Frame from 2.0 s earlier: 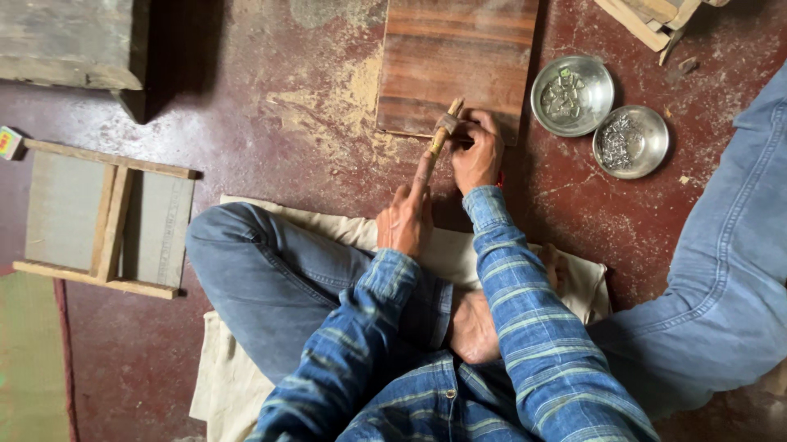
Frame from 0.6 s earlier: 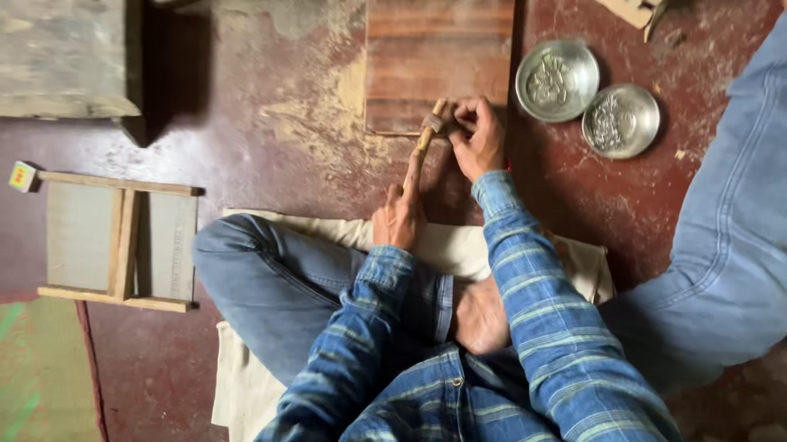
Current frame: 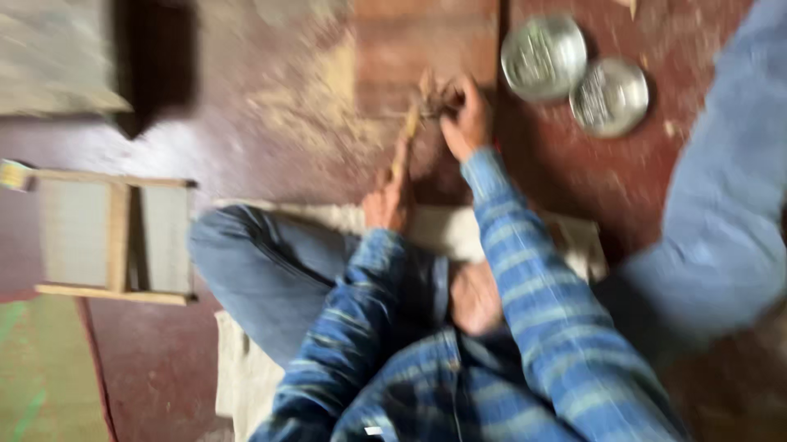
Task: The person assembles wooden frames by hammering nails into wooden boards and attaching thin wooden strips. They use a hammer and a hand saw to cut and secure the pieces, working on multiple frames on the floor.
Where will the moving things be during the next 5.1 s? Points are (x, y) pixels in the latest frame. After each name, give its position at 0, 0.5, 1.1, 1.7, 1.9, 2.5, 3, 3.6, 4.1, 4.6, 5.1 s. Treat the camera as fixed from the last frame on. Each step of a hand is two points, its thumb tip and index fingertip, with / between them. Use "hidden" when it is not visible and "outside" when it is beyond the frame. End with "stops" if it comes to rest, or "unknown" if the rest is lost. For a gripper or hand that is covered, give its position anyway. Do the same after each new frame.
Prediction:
wooden-handled hammer: (407, 135) (306, 166) (305, 157) stops
four-sided wooden frame with red-brown panel: (425, 43) (425, 43) (409, 67) (425, 63) (424, 61) (437, 100) (442, 102) (398, 64) (422, 39) outside outside
left hand: (408, 196)/(403, 161) (313, 175)/(306, 173) (351, 134)/(342, 139) (354, 176)/(347, 154) (351, 176)/(344, 155) (479, 202)/(463, 171) (339, 190)/(348, 185) (331, 162)/(342, 161) (338, 166)/(341, 146) (336, 157)/(350, 151) (326, 38)/(330, 41)
right hand: (442, 120)/(451, 105) (480, 143)/(487, 122) (482, 132)/(497, 120) (499, 175)/(508, 151) (495, 172)/(503, 149) (504, 136)/(472, 130) (497, 165)/(490, 145) (478, 148)/(471, 138) (478, 163)/(476, 154) (559, 83)/(566, 81) outside

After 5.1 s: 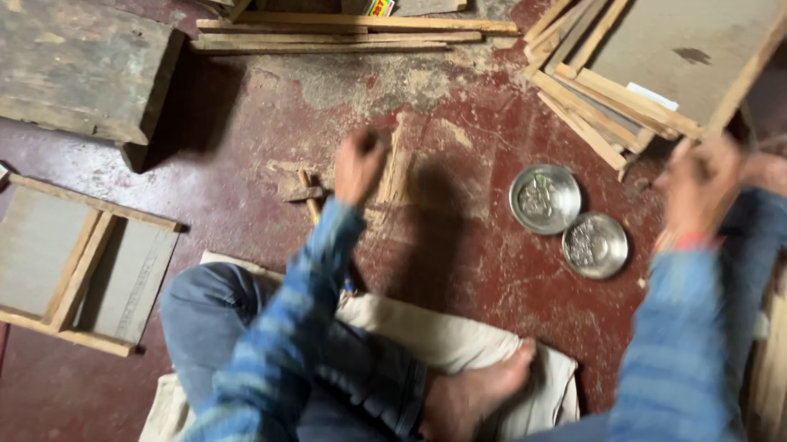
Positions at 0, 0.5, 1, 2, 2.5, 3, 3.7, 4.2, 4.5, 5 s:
four-sided wooden frame with red-brown panel: (682, 43) (689, 27) stops
three-sided wooden frame with grey panel: (400, 6) outside outside (425, 166) (429, 150) (424, 136) (422, 129) stops
yellow and white matchbox: (381, 7) (381, 7) outside stops
left hand: (385, 137)/(387, 139) outside outside (358, 220)/(346, 218) (358, 217)/(350, 212) (353, 207)/(350, 204) (357, 203)/(351, 194) (355, 202)/(344, 196) (358, 178)/(349, 167) (360, 177)/(355, 168)
right hand: (680, 146)/(693, 144) (475, 238)/(476, 223) (460, 237)/(459, 225) (481, 243)/(484, 228) (477, 229)/(483, 216) (474, 214)/(488, 204) (528, 199)/(535, 183) (581, 150)/(597, 128) (505, 140)/(523, 107) (533, 29)/(553, 3)

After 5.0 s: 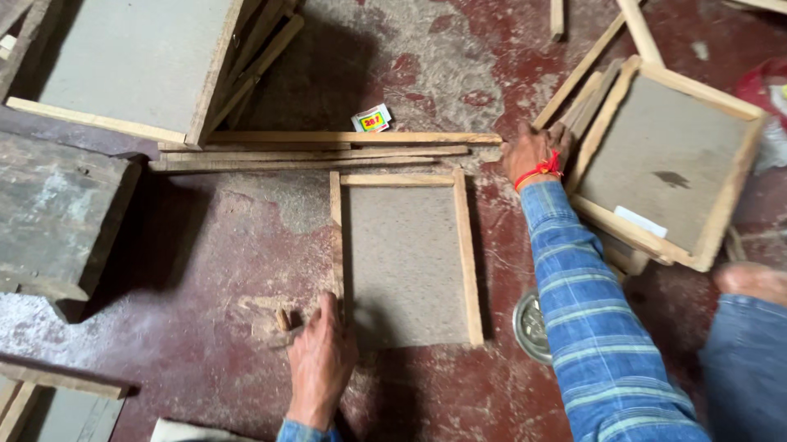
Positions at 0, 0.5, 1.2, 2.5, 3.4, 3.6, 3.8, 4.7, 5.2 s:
long pointed wooden strip: (580, 70) (580, 70) (575, 71) (572, 75) (573, 58) (573, 53) (735, 220) outside outside
small hand saw with wooden handle: hidden hidden hidden hidden (726, 197) (726, 197) (726, 197) (726, 197) (547, 222)
left hand: (340, 320)/(334, 311) (350, 322)/(338, 302) (349, 323)/(336, 307) (355, 326)/(329, 295) (343, 322)/(326, 307) (347, 319)/(327, 296) (351, 324)/(330, 299) (704, 226)/(721, 200) (750, 343)/(770, 312)
right hand: (507, 147)/(524, 125) (507, 143)/(516, 131) (528, 131)/(527, 118) (510, 138)/(518, 127) (646, 71)/(655, 38) (698, 86)/(713, 51) outside outside outside

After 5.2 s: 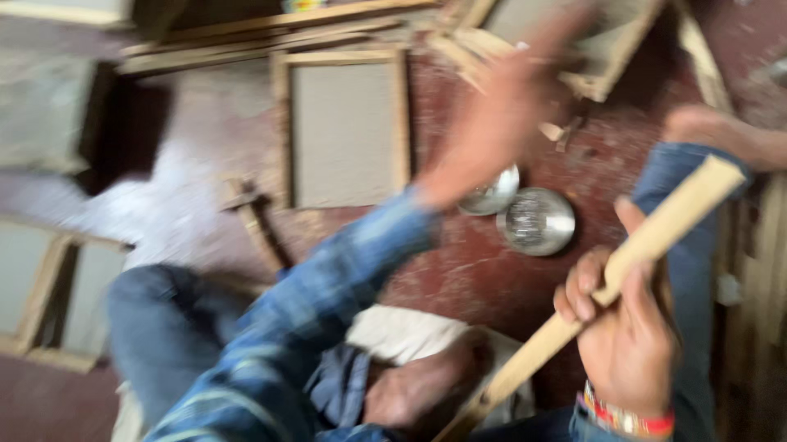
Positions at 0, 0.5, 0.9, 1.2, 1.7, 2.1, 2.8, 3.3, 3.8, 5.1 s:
long pointed wooden strip: (584, 307) (395, 259) (397, 233) (374, 214) (358, 215) (374, 211) (392, 215) stops
small hand saw with wooden handle: (488, 60) (249, 114) (256, 81) (223, 96) (153, 187) (211, 149) (277, 147) (334, 327) (343, 252) (321, 271)
left hand: (572, 77)/(583, 34) (272, 172)/(262, 166) (267, 136)/(266, 128) (220, 136)/(224, 119) (95, 199)/(123, 169) (196, 114)/(191, 99) (271, 140)/(263, 138) (335, 373)/(323, 336) (335, 286)/(332, 241) (315, 296)/(308, 292)
right hand: (668, 265)/(641, 202) (307, 202)/(320, 188) (309, 191)/(311, 174) (309, 190)/(301, 174) (292, 191)/(293, 166) (361, 214)/(362, 182) (363, 203)/(371, 176) (372, 208)/(372, 180) (384, 213)/(375, 187) (378, 213)/(373, 185)

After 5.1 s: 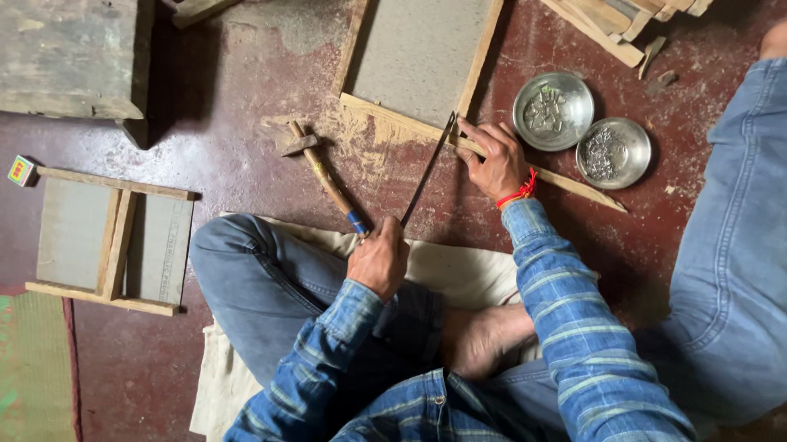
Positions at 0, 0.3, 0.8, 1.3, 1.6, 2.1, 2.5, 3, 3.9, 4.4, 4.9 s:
small hand saw with wooden handle: (407, 215) (418, 215) (422, 211) (414, 211) (418, 188) (429, 194) (429, 195) (428, 198) (427, 197) (420, 196) (406, 195)
left hand: (407, 239)/(399, 236) (417, 239)/(406, 235) (420, 237)/(409, 193) (414, 225)/(412, 200) (417, 213)/(407, 185) (425, 221)/(423, 168) (417, 222)/(429, 170) (414, 223)/(432, 176) (409, 222)/(423, 174) (406, 228)/(420, 175) (397, 238)/(407, 184)

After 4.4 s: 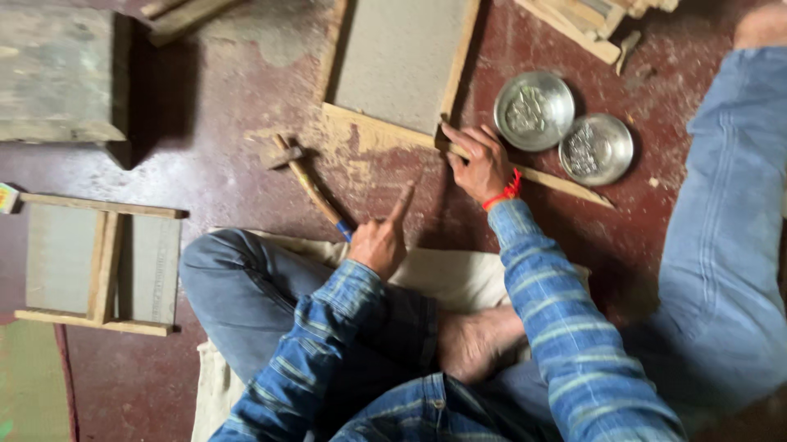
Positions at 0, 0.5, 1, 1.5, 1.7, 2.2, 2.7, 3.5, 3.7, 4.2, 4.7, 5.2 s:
three-sided wooden frame with grey panel: (397, 56) (397, 56) (397, 56) (397, 56) (397, 56) (397, 56) (385, 39) (357, 51) stops
long pointed wooden strip: (467, 153) (470, 150) (461, 155) (430, 117) (422, 108) (382, 102) (404, 37) (404, 75) (405, 79) (409, 79) (417, 68) (417, 75)
small hand saw with wooden handle: (405, 203) (391, 202) (366, 190) (287, 133) (305, 118) (291, 110) (296, 70) (343, 147) (367, 141) (375, 145) (367, 113) (368, 119)
left hand: (393, 234)/(403, 182) (385, 245)/(391, 192) (369, 221)/(354, 178) (298, 151)/(258, 115) (329, 149)/(291, 115) (307, 112)/(277, 72) (306, 60)/(263, 19) (355, 146)/(333, 116) (380, 163)/(361, 128) (390, 186)/(371, 164) (376, 155)/(359, 146) (381, 156)/(363, 146)
right hand: (449, 157)/(443, 127) (449, 154)/(445, 127) (443, 159)/(444, 134) (396, 114)/(399, 98) (399, 114)/(404, 99) (370, 102)/(368, 86) (374, 44)/(374, 31) (381, 82)/(384, 68) (388, 83)/(383, 68) (388, 85)/(382, 69) (390, 73)/(385, 58) (394, 78)/(388, 64)

